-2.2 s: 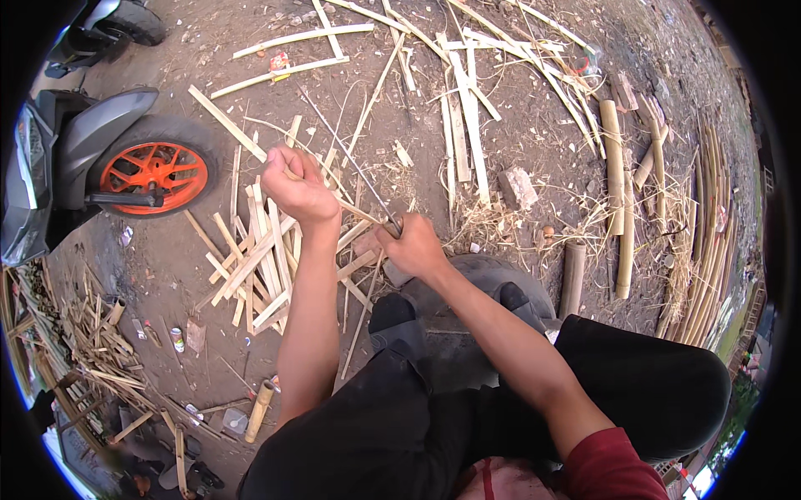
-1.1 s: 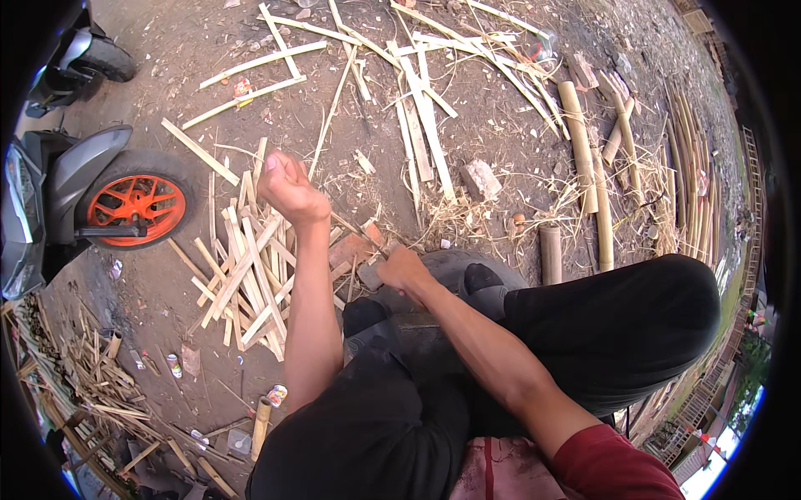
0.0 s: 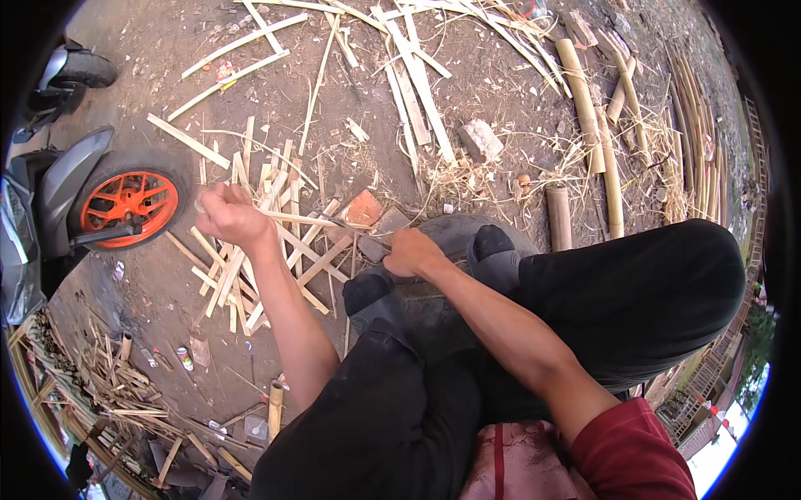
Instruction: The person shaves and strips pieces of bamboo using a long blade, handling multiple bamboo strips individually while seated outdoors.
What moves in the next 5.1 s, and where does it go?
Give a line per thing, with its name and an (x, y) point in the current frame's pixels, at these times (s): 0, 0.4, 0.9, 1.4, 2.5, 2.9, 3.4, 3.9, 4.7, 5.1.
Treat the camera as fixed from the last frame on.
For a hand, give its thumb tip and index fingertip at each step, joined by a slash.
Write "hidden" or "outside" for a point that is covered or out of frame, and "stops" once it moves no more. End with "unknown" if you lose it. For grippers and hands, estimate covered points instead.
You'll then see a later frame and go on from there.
long machete blade: (368, 237) (361, 239) (332, 177) (377, 248) (374, 222) (351, 184) (239, 110) (219, 107) (184, 194) (242, 207)
flat bamboo strip: (288, 217) (293, 224) (298, 224) (277, 239) (270, 207) (266, 214) (265, 215) (261, 212) (275, 260) (287, 274)
left hand: (210, 186)/(220, 207) (211, 190)/(223, 208) (201, 204)/(210, 223) (188, 225)/(201, 241) (181, 191)/(193, 207) (210, 223)/(205, 212) (253, 219)/(235, 215) (252, 218)/(262, 184) (296, 254)/(270, 248) (307, 266)/(283, 262)
right hand: (383, 255)/(393, 248) (384, 242)/(390, 240) (373, 238)/(383, 241) (391, 261)/(402, 262) (381, 225)/(400, 259) (379, 210)/(393, 248) (305, 169)/(312, 227) (297, 170)/(306, 233) (286, 271)/(344, 309) (356, 305)/(397, 328)

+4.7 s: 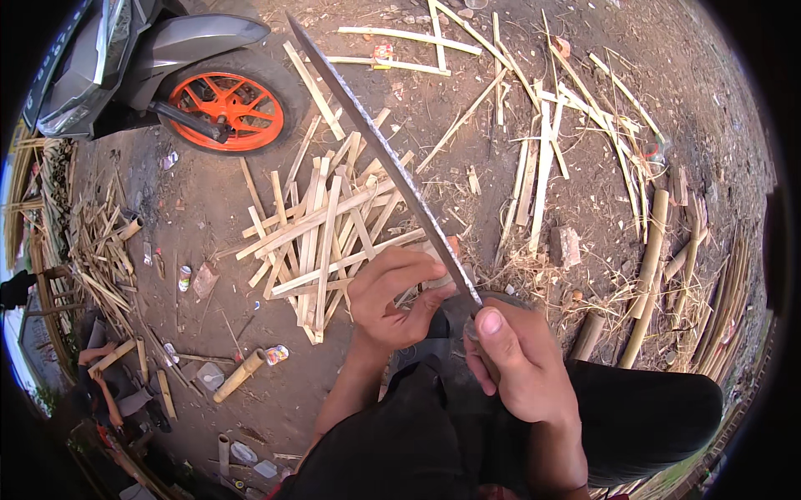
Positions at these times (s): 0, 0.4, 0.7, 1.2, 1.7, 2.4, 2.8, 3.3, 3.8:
long machete blade: (388, 160) (418, 208) (412, 237) (416, 226) (415, 231) (439, 311) (460, 275) (452, 234) (442, 206)
flat bamboo strip: (432, 278) (433, 295) (430, 294) (432, 292) (429, 290) hidden hidden hidden (479, 263)
left hand: (452, 283)/(438, 266) (451, 297)/(443, 286) (448, 299)/(440, 291) (451, 297)/(447, 286) (448, 295)/(444, 285) (543, 222)/(606, 130) (592, 206)/(674, 108) (484, 265)/(485, 210) (455, 254)/(455, 244)
right hand: (486, 307)/(482, 354) (496, 355)/(493, 382) (484, 363)/(486, 383) (487, 361)/(489, 383) (485, 359)/(487, 379) (473, 365)/(480, 391) (497, 343)/(497, 377) (489, 326)/(487, 353) (464, 308)/(465, 335)

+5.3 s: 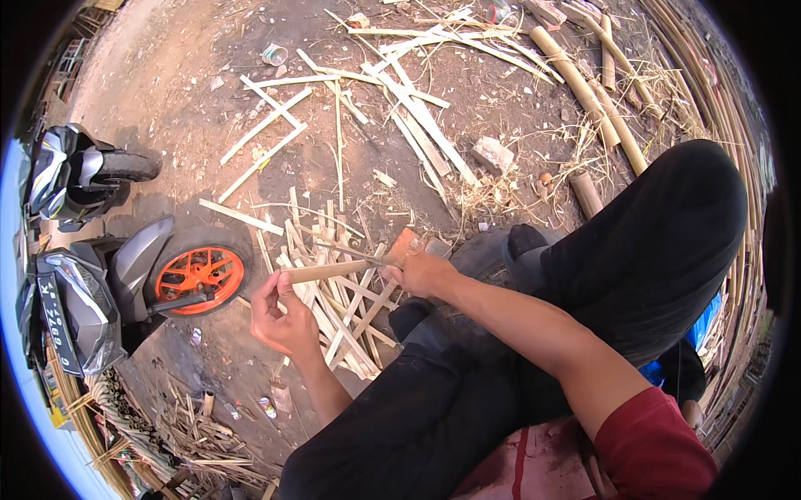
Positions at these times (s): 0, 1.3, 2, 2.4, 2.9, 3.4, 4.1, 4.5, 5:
long machete blade: (353, 254) (365, 262) (411, 234) (337, 230) (287, 224) (236, 271) (242, 272) (259, 262) (313, 267)
flat bamboo strip: (325, 271) (314, 286) (316, 282) (317, 286) (300, 286) (309, 273) (316, 269) (320, 266) (316, 276)
left hand: (283, 281)/(277, 280) (253, 307)/(251, 307) (254, 298)/(251, 293) (268, 317)/(257, 300) (265, 303)/(258, 301) (267, 297)/(267, 297) (268, 293)/(268, 295) (270, 292)/(268, 294) (267, 308)/(265, 311)
right hand: (386, 276)/(401, 277) (397, 268)/(417, 268) (418, 236)/(443, 245) (374, 245)/(406, 262) (333, 246)/(369, 265) (300, 291)/(334, 310) (313, 286)/(345, 300) (331, 280)/(363, 295) (361, 279)/(387, 290)

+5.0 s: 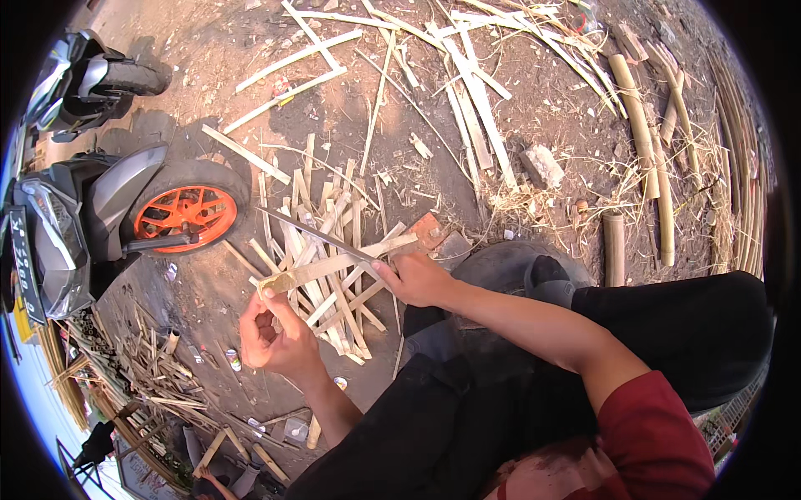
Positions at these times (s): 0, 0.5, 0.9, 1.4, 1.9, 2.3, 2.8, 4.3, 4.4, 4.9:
long machete blade: (323, 236) (433, 234) (312, 253) (332, 249) (370, 239) (349, 234) (351, 231) (325, 228) (410, 245) (369, 220)
flat bamboo strip: (335, 262) (328, 282) (338, 279) (340, 268) (342, 261) (345, 255) (344, 256) (324, 256) (316, 260) (337, 252)
left hand: (267, 293)/(263, 293) (241, 332)/(235, 323) (254, 319)/(271, 319) (243, 282)/(265, 295) (244, 270)/(267, 288) (242, 260)/(265, 278) (243, 256)/(262, 277) (218, 268)/(230, 276) (216, 272)/(228, 280) (226, 253)/(244, 263)
right hand: (379, 265)/(401, 280) (445, 236)/(466, 256) (377, 271)/(398, 277) (395, 267)/(417, 278) (406, 258)/(427, 276) (402, 254)/(419, 269) (399, 255)/(416, 271) (391, 258)/(408, 265) (417, 255)/(433, 266) (403, 244)/(412, 263)

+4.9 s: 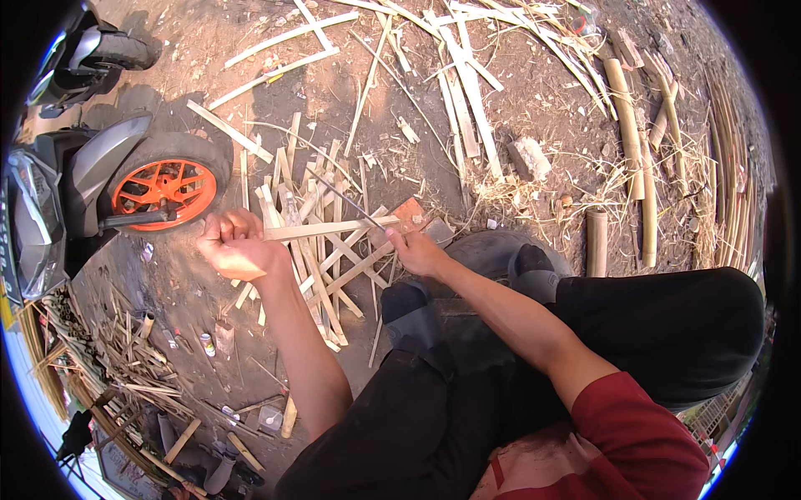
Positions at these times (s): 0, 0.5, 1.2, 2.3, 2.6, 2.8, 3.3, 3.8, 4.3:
long machete blade: (350, 203) (371, 225) (364, 155) (337, 163) (346, 194) (341, 182) (371, 230) (309, 151) (352, 155)
flat bamboo strip: (318, 229) (314, 234) (322, 224) (315, 240) (310, 243) (312, 231) (315, 236) (305, 230) (320, 226)
left hand: (203, 226)/(222, 237) (208, 232)/(227, 250) (218, 210)/(237, 234) (209, 231)/(229, 250) (205, 242)/(224, 251) (215, 223)/(233, 237) (215, 226)/(232, 241) (209, 215)/(225, 234) (211, 198)/(227, 219)
right hand: (384, 228)/(392, 248) (381, 235)/(393, 249) (395, 215)/(403, 243) (381, 204)/(388, 229) (381, 218)/(394, 244) (383, 224)/(396, 246) (391, 238)/(407, 255) (366, 202)/(381, 229) (391, 194)/(405, 226)

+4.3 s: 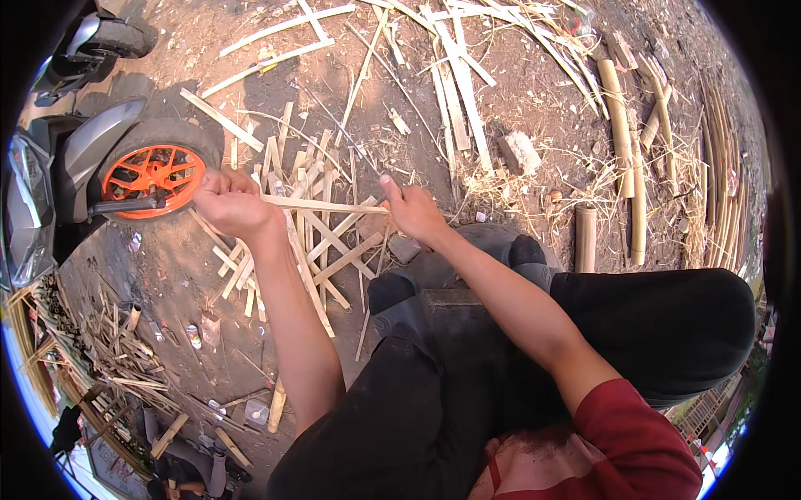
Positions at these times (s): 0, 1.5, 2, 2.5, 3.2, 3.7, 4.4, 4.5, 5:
long machete blade: (348, 137) (375, 221) (353, 206) (377, 228) (362, 214) (387, 236) (405, 237) (400, 241) (373, 212)
flat bamboo strip: (313, 205) (311, 211) (303, 230) (304, 213) (298, 217) (301, 225) (315, 218) (311, 220) (327, 213)
left hand: (203, 172)/(218, 194) (199, 193)/(215, 214) (212, 220)/(228, 242) (204, 190)/(216, 212) (197, 190)/(210, 211) (202, 208)/(213, 229) (210, 184)/(223, 200) (208, 190)/(223, 203) (219, 175)/(233, 193)
right hand: (386, 178)/(398, 212) (390, 227)/(411, 243) (381, 210)/(393, 250) (394, 233)/(414, 251) (390, 223)/(412, 238) (416, 247)/(435, 262) (425, 243)/(445, 266) (423, 247)/(442, 275) (421, 239)/(438, 263)

